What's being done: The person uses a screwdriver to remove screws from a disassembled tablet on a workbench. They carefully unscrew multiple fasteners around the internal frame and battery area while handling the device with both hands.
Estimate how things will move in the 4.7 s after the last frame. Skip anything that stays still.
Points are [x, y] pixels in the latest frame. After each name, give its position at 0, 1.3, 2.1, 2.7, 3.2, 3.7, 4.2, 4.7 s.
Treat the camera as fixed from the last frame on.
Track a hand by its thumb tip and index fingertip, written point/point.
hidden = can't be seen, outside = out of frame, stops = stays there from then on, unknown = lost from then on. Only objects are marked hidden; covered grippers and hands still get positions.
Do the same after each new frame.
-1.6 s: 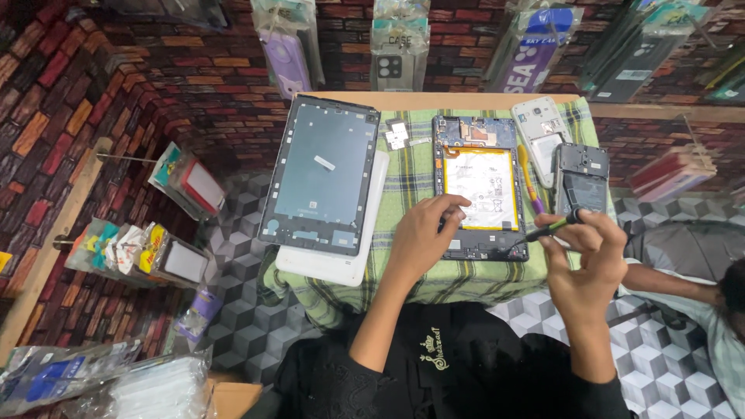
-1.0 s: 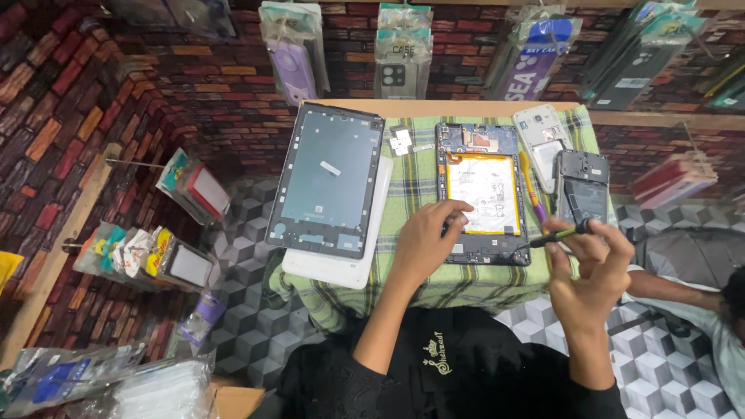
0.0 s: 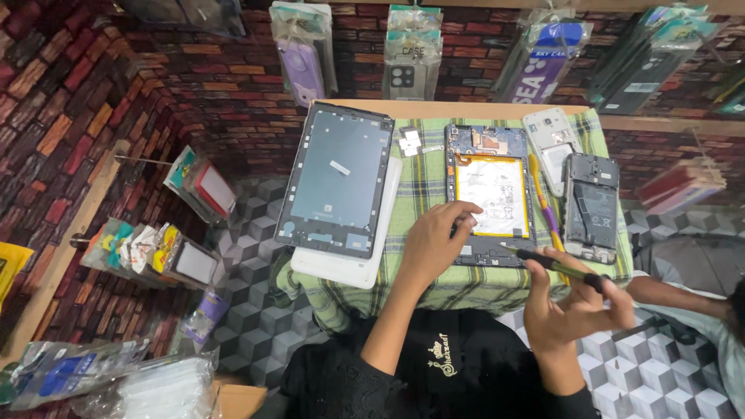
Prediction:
green and black precision screwdriver: [552, 264] [414, 222] [543, 203] [531, 206] stops
left hand: [471, 220]/[478, 212] [469, 230]/[482, 213] [475, 216]/[476, 195] [467, 212]/[467, 205] [464, 213]/[465, 209] [461, 213]/[464, 209] [461, 213]/[463, 210] [466, 213]/[465, 203]
right hand: [530, 256]/[597, 277] [405, 225]/[441, 216] [541, 203]/[600, 201] [527, 205]/[586, 203] [527, 208]/[586, 205] [522, 209]/[581, 205] [523, 210]/[586, 209] [524, 212]/[591, 211]

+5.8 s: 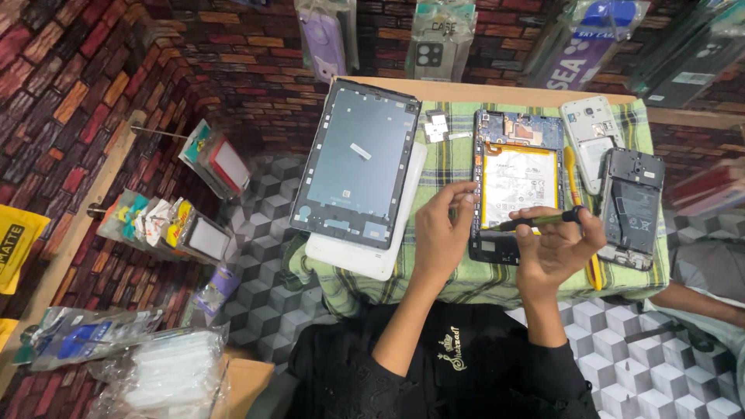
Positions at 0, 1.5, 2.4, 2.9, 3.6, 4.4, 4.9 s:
green and black precision screwdriver: [533, 221] [523, 211] [503, 212] [523, 203] [445, 204] [523, 204] [554, 190]
left hand: [469, 196]/[473, 187] [472, 197]/[475, 187] [470, 195]/[473, 187] [471, 195]/[476, 186] [457, 209]/[478, 192] [478, 202]/[484, 190] [484, 196]/[482, 183]
right hand: [517, 223]/[576, 214] [507, 216]/[561, 190] [495, 216]/[531, 194] [502, 206]/[558, 183] [427, 211]/[475, 192] [501, 202]/[578, 211] [546, 186]/[619, 188]

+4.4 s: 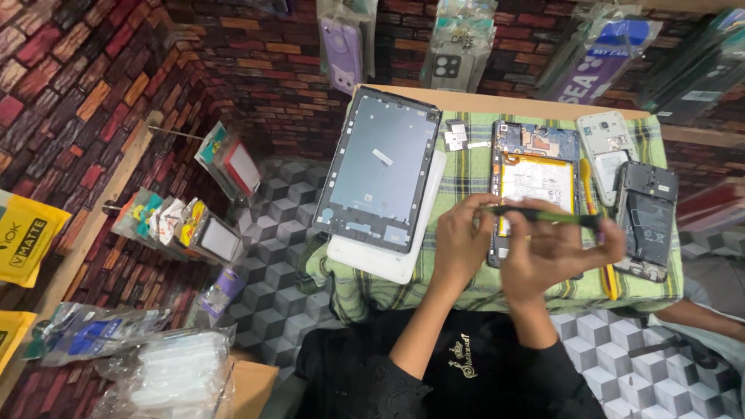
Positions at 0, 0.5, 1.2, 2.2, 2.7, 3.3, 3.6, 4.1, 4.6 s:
green and black precision screwdriver: [536, 214] [565, 201] [562, 205] [559, 207] [558, 207] [566, 197] [631, 144] [600, 153] [597, 153]
left hand: [489, 211]/[495, 199] [495, 205]/[493, 192] [493, 205]/[493, 201] [493, 207]/[491, 202] [493, 208]/[490, 202] [492, 211]/[481, 185] [489, 212]/[479, 184] [488, 219]/[473, 181] [486, 220]/[471, 182]
right hand: [513, 211]/[591, 222] [556, 197]/[629, 201] [552, 200]/[626, 205] [548, 206]/[624, 209] [545, 208]/[622, 209] [552, 200]/[627, 197] [610, 157]/[690, 143] [589, 161]/[640, 146] [588, 161]/[638, 144]

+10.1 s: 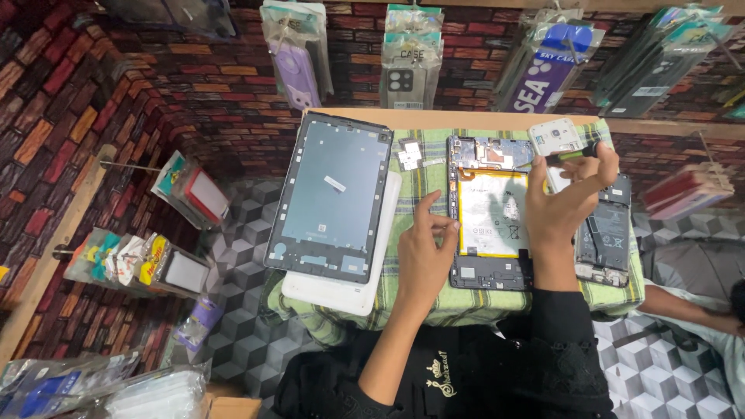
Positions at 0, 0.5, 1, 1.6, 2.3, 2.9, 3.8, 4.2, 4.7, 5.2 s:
green and black precision screwdriver: [560, 157] [561, 154] [557, 156] [552, 151] [566, 153] [521, 172] [386, 227] [489, 181] [541, 164] [532, 166]
left hand: [456, 225]/[439, 193] [455, 225]/[444, 196] [455, 224]/[444, 197] [455, 224]/[445, 198] [456, 224]/[447, 197] [459, 222]/[460, 206] [471, 224]/[465, 202] [464, 220]/[465, 208] [473, 174]/[472, 161] [466, 181]/[469, 175]
right hand: [543, 161]/[602, 146] [544, 162]/[601, 147] [538, 159]/[594, 143] [537, 161]/[585, 139] [549, 156]/[613, 143] [496, 186]/[582, 161] [384, 235]/[407, 212] [467, 193]/[537, 165] [526, 169]/[603, 151] [516, 173]/[587, 152]

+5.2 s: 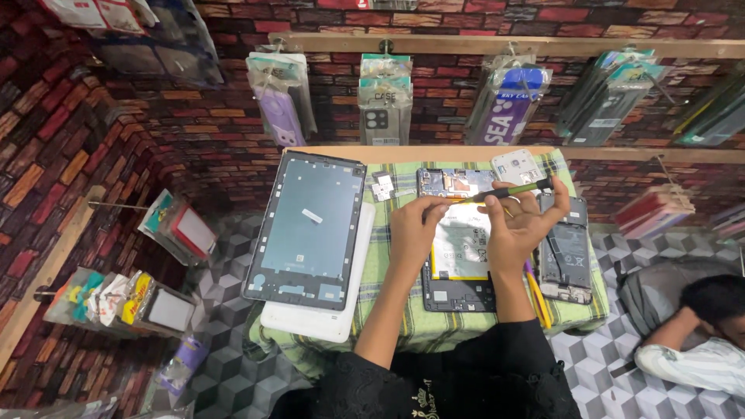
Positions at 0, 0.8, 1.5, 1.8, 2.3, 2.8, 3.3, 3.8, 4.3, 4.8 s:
green and black precision screwdriver: [504, 192] [505, 193] [505, 196] [502, 199] [511, 196] [551, 171] [549, 153] [542, 156] [541, 156] [534, 156]
left hand: [445, 208]/[448, 202] [446, 206]/[448, 203] [446, 205]/[451, 202] [447, 203]/[452, 202] [439, 197]/[444, 190] [447, 198]/[450, 193] [453, 200]/[455, 195] [456, 201]/[457, 193] stops
right hand: [490, 199]/[552, 178] [491, 200]/[553, 181] [490, 203]/[549, 184] [488, 205]/[546, 192] [498, 201]/[557, 193] [541, 179]/[590, 162] [552, 166]/[584, 140] [543, 166]/[572, 141] [541, 165]/[570, 139] [533, 160]/[558, 139]

